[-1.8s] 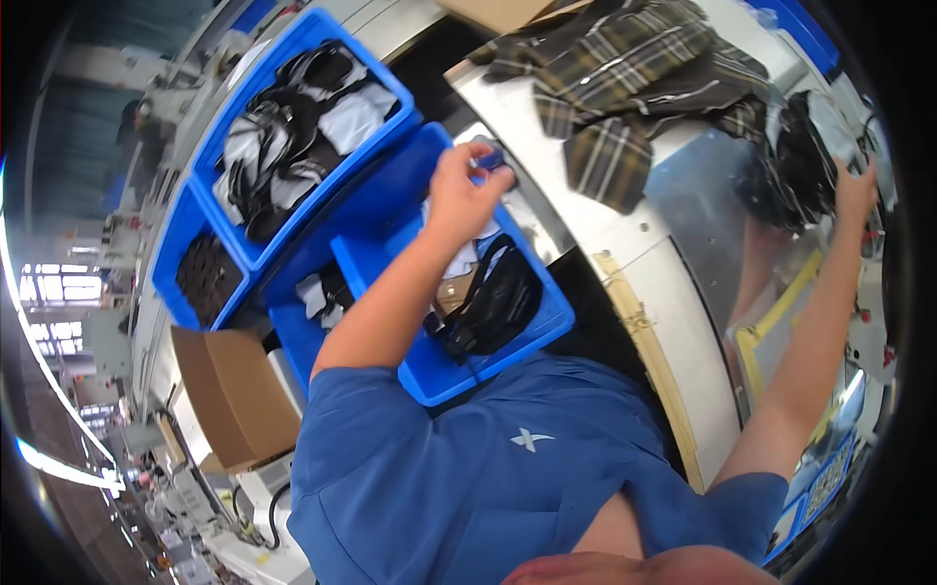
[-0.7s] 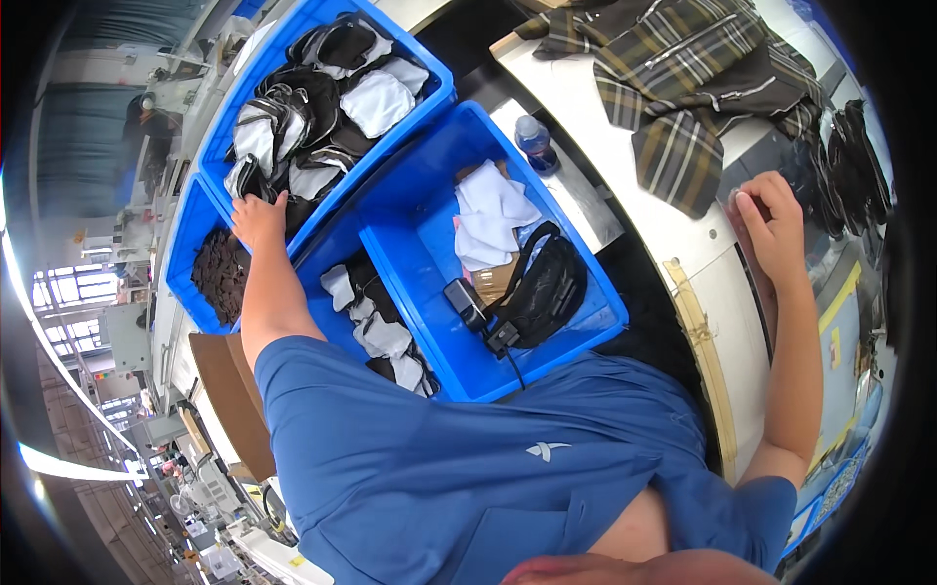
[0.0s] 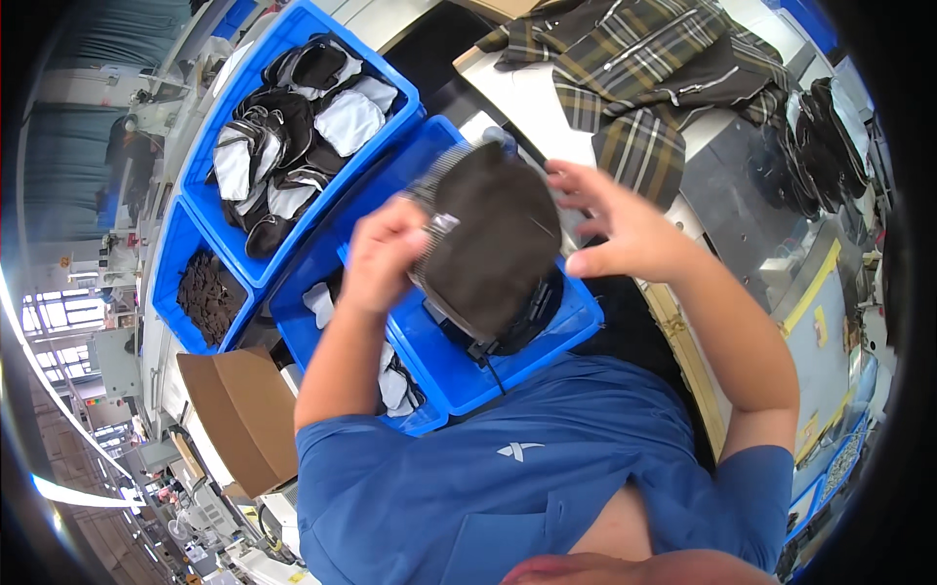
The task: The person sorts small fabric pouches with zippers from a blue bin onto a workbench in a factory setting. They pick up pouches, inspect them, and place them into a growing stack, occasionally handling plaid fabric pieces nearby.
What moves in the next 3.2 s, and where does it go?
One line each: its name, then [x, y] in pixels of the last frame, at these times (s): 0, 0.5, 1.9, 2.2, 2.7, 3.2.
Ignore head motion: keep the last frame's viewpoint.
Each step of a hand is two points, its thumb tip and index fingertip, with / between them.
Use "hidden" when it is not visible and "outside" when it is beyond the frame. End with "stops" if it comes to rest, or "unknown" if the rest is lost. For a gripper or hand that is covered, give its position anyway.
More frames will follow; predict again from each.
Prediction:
small stack of dark zipper pouches: [489, 241] [527, 271] [532, 274] [525, 277] [737, 244] hidden
thick bundle of black and white pouches: [246, 154] [250, 145] [253, 138] [242, 137] [726, 206] hidden
left hand: [421, 238]/[417, 245] [256, 172]/[232, 163] [258, 165]/[250, 158] [232, 150]/[223, 152] [643, 236]/[688, 192] unknown
right hand: [568, 267]/[552, 175] [536, 261]/[532, 247] [538, 269]/[544, 258] [533, 265]/[529, 252] [740, 230]/[730, 193] [780, 338]/[774, 327]

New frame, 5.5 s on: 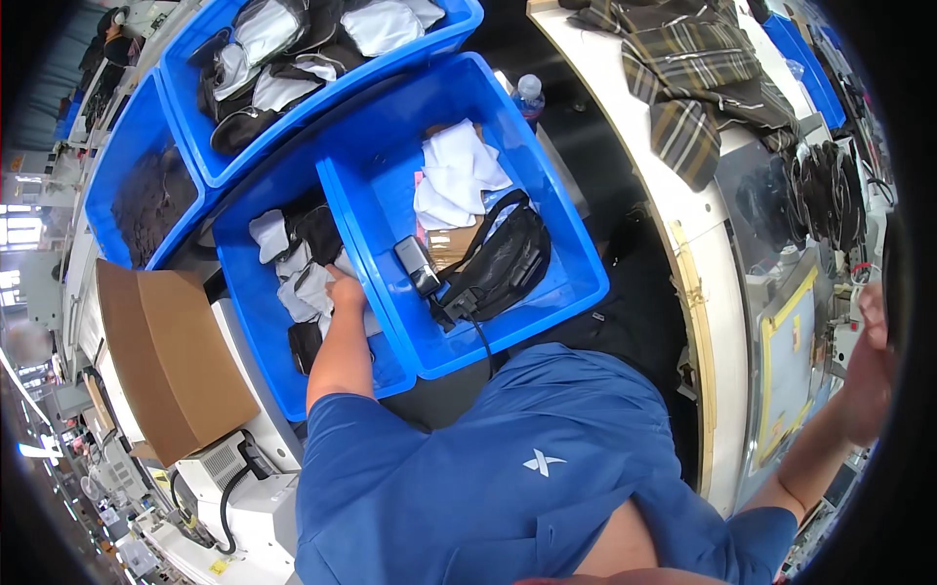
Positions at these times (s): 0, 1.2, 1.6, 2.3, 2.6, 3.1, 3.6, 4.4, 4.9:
bunch of white-lined zipper pouches: [315, 241] [309, 233] [232, 243] [770, 312] [776, 310] [807, 360] [787, 362] [783, 371] [817, 436]
left hand: [367, 276]/[323, 267] [324, 252]/[311, 240] [219, 245]/[225, 214] [747, 302]/[781, 293] [760, 305]/[781, 297] [820, 323]/[820, 282] [802, 327]/[812, 288] [748, 399]/[770, 385] [731, 289]/[760, 257]

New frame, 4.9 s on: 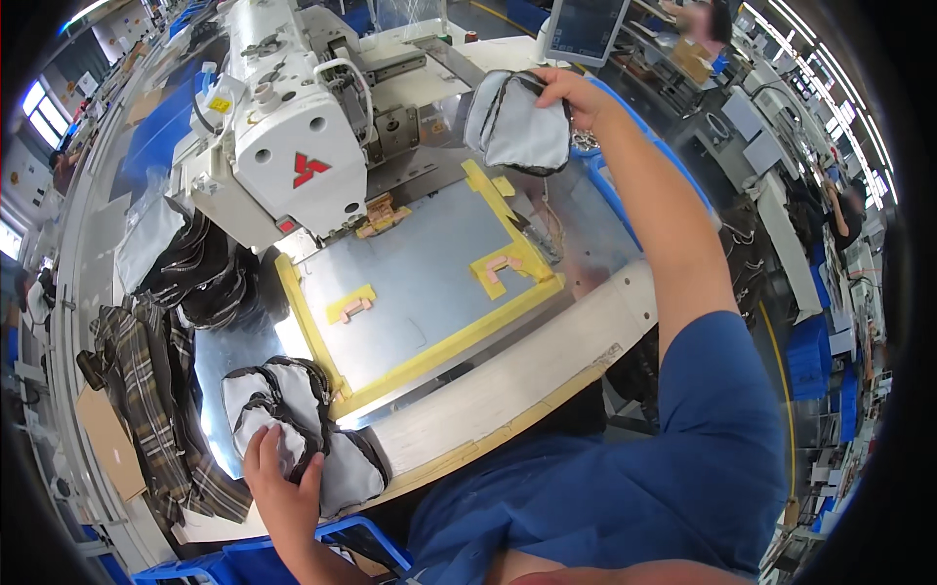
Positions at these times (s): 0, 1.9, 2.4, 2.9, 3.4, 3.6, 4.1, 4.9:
dark zipper pouch with white lining: [271, 431] [234, 512] [240, 504] [272, 381] [309, 456] [330, 461] [371, 401] [516, 42]
dark zipper pouch with white lining: hidden [219, 446] [219, 446] [257, 413] [231, 409] [303, 417] [344, 368] [352, 369]
left hand: [314, 464]/[275, 431] [276, 501]/[255, 497] [282, 498]/[252, 480] [277, 469]/[263, 442] [227, 468]/[222, 459] [275, 453]/[263, 444] [325, 397]/[306, 370] [305, 383]/[296, 363]
right hand: [541, 105]/[510, 87] [289, 463]/[264, 457] [317, 433]/[309, 437] [358, 342]/[333, 342] [389, 423]/[368, 424] [391, 418]/[372, 416] [421, 368]/[406, 356] [544, 73]/[531, 45]

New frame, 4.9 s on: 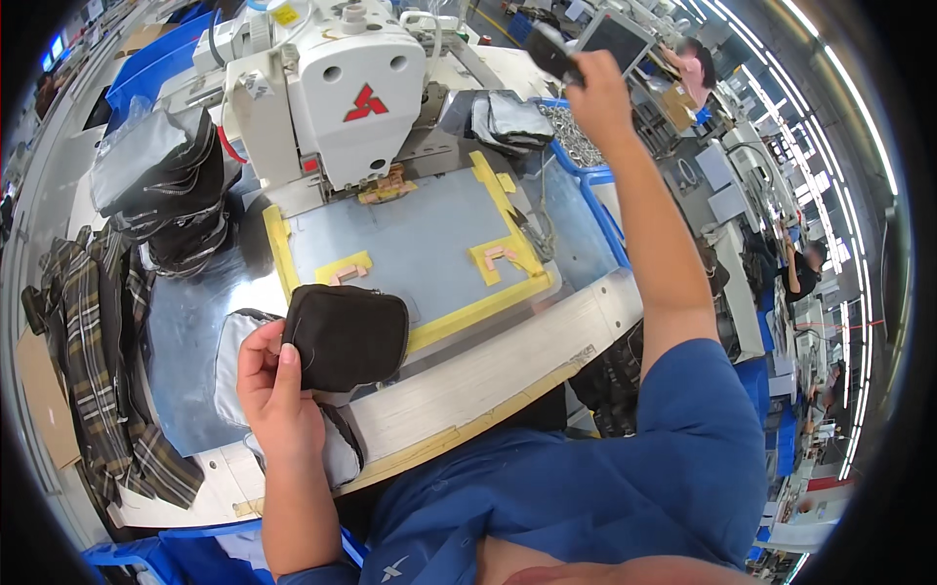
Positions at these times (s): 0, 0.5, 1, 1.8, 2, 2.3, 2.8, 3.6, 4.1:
dark zipper pouch with white lining: [555, 56] [490, 123] [490, 123] hidden hidden hidden hidden hidden hidden
dark zipper pouch with white lining: [346, 338] [365, 345] [336, 295] hidden hidden hidden hidden hidden hidden
small stack of white-lined pouches: [242, 358] [242, 358] [252, 361] [303, 456] [313, 446] [314, 448] [313, 440] [307, 446] [237, 470]
dark zipper pouches: hidden hidden hidden hidden hidden outside outside outside [241, 550]
left hand: [288, 348]/[279, 324] [328, 369]/[316, 340] [286, 426]/[274, 405] [256, 519]/[274, 527] [274, 582]/outside outside outside outside [261, 570]/[244, 537]
right hand: [570, 89]/[566, 62] [420, 302]/[395, 262] [376, 294]/[353, 280] [356, 483]/[312, 468] [359, 475]/[315, 467] [356, 463]/[319, 468] [355, 454]/[321, 461] [347, 456]/[312, 458] [284, 497]/[235, 468]

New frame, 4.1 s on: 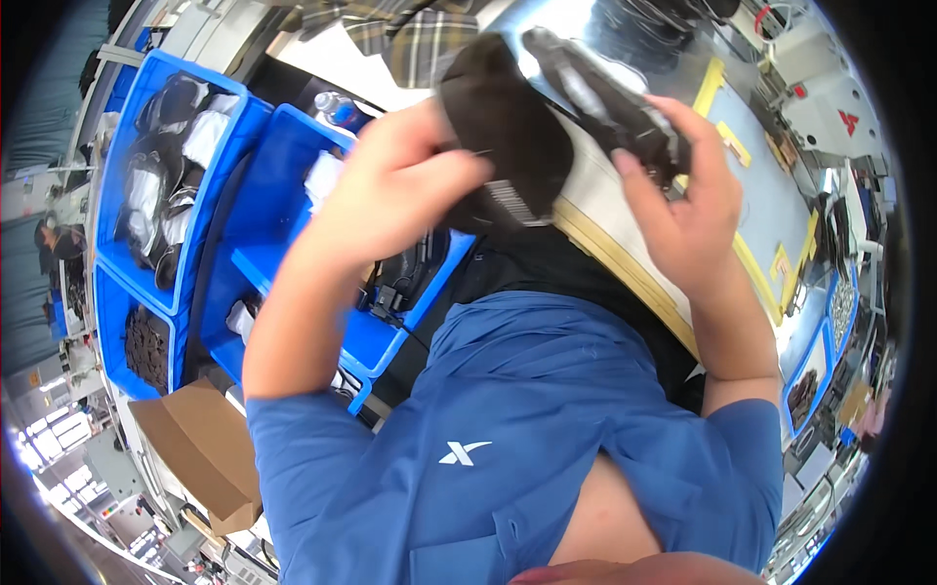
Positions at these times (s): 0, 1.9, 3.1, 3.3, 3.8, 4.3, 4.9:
handful of white-lined dark pouches: hidden [338, 382] [334, 377] [326, 367] [222, 281] [633, 158] [536, 60]
flat white-lined pouch: hidden hidden hidden hidden hidden [642, 226] [618, 207]
left hand: [474, 172]/[508, 137] [330, 373]/[327, 391] [348, 375]/[342, 378] [333, 375]/[326, 378] [213, 295]/[214, 278] [573, 199]/[587, 183] [545, 101]/[544, 64]
right hand: [627, 165]/[650, 100] [843, 190]/[856, 178] [736, 142]/[741, 139] [725, 141]/[729, 137] [659, 178]/[660, 168] [683, 180]/[671, 153] [739, 182]/[738, 155]

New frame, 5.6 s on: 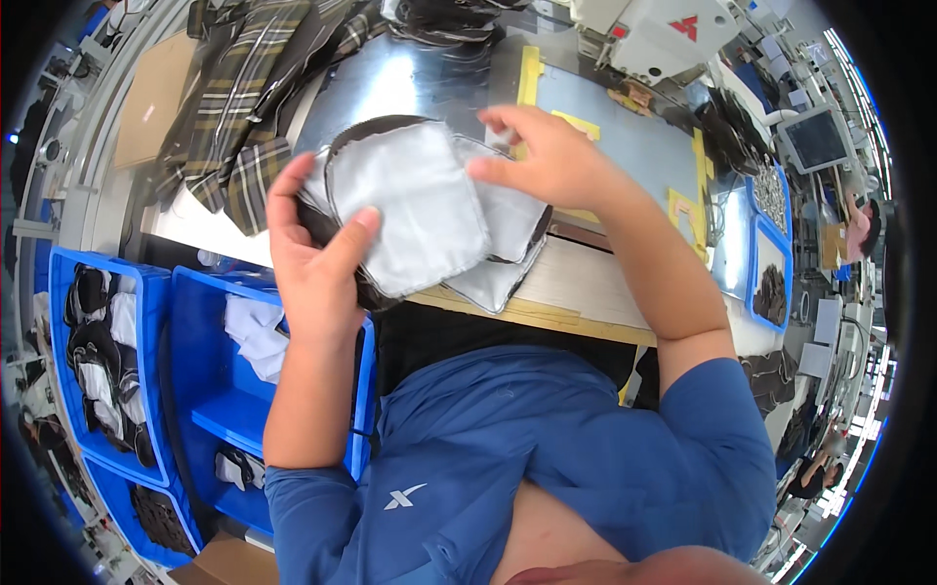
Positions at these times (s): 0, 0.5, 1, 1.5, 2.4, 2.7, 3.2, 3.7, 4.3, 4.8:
handful of white-lined dark pouches: [388, 205] [337, 174] [371, 168] [431, 167] [357, 156] stops
white-lined pouches with dark edges: [505, 212] [520, 173] [536, 112] [768, 129] [737, 120] [732, 119] [732, 113] [744, 113] [741, 113] [740, 122]
left hand: [374, 209]/[319, 157] [296, 197]/[294, 169] [339, 196]/[322, 172] [390, 204]/[359, 170] [308, 172]/[302, 165] stops
right hand: [484, 156]/[489, 121] [565, 146]/[537, 135] [617, 92]/[593, 73] [483, 151]/[482, 137] [719, 143]/[740, 125] [723, 140]/[739, 128] [718, 139]/[740, 115] [743, 130]/[752, 125] [735, 130]/[762, 116] [685, 157]/[701, 142]

